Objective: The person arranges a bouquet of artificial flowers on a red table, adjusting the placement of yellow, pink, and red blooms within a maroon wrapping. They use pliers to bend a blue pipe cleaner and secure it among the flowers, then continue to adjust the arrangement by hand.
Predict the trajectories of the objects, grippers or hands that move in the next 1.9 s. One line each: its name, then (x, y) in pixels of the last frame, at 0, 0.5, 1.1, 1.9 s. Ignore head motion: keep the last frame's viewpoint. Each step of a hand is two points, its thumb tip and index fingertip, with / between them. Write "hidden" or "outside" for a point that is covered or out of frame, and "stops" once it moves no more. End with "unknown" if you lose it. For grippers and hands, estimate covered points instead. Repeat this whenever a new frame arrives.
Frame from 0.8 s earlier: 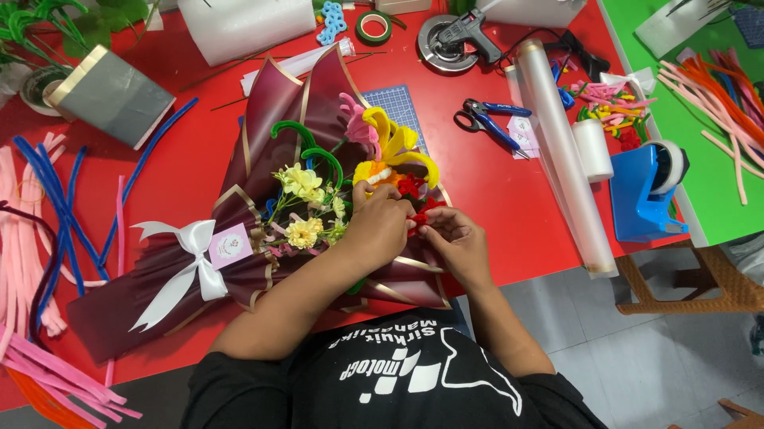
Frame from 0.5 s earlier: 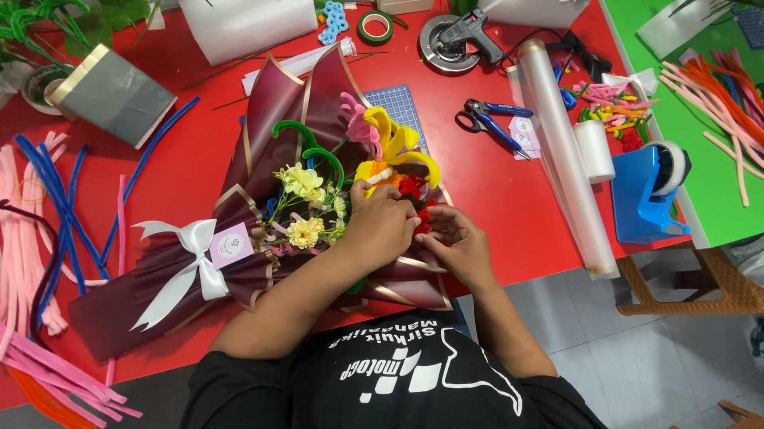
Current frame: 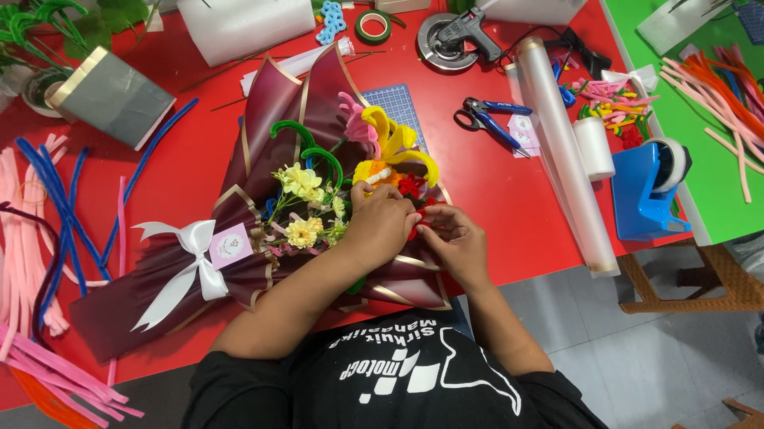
left hand: (416, 215)/(410, 221) (411, 216)/(413, 207) (417, 220)/(416, 217) (424, 230)/(417, 213)

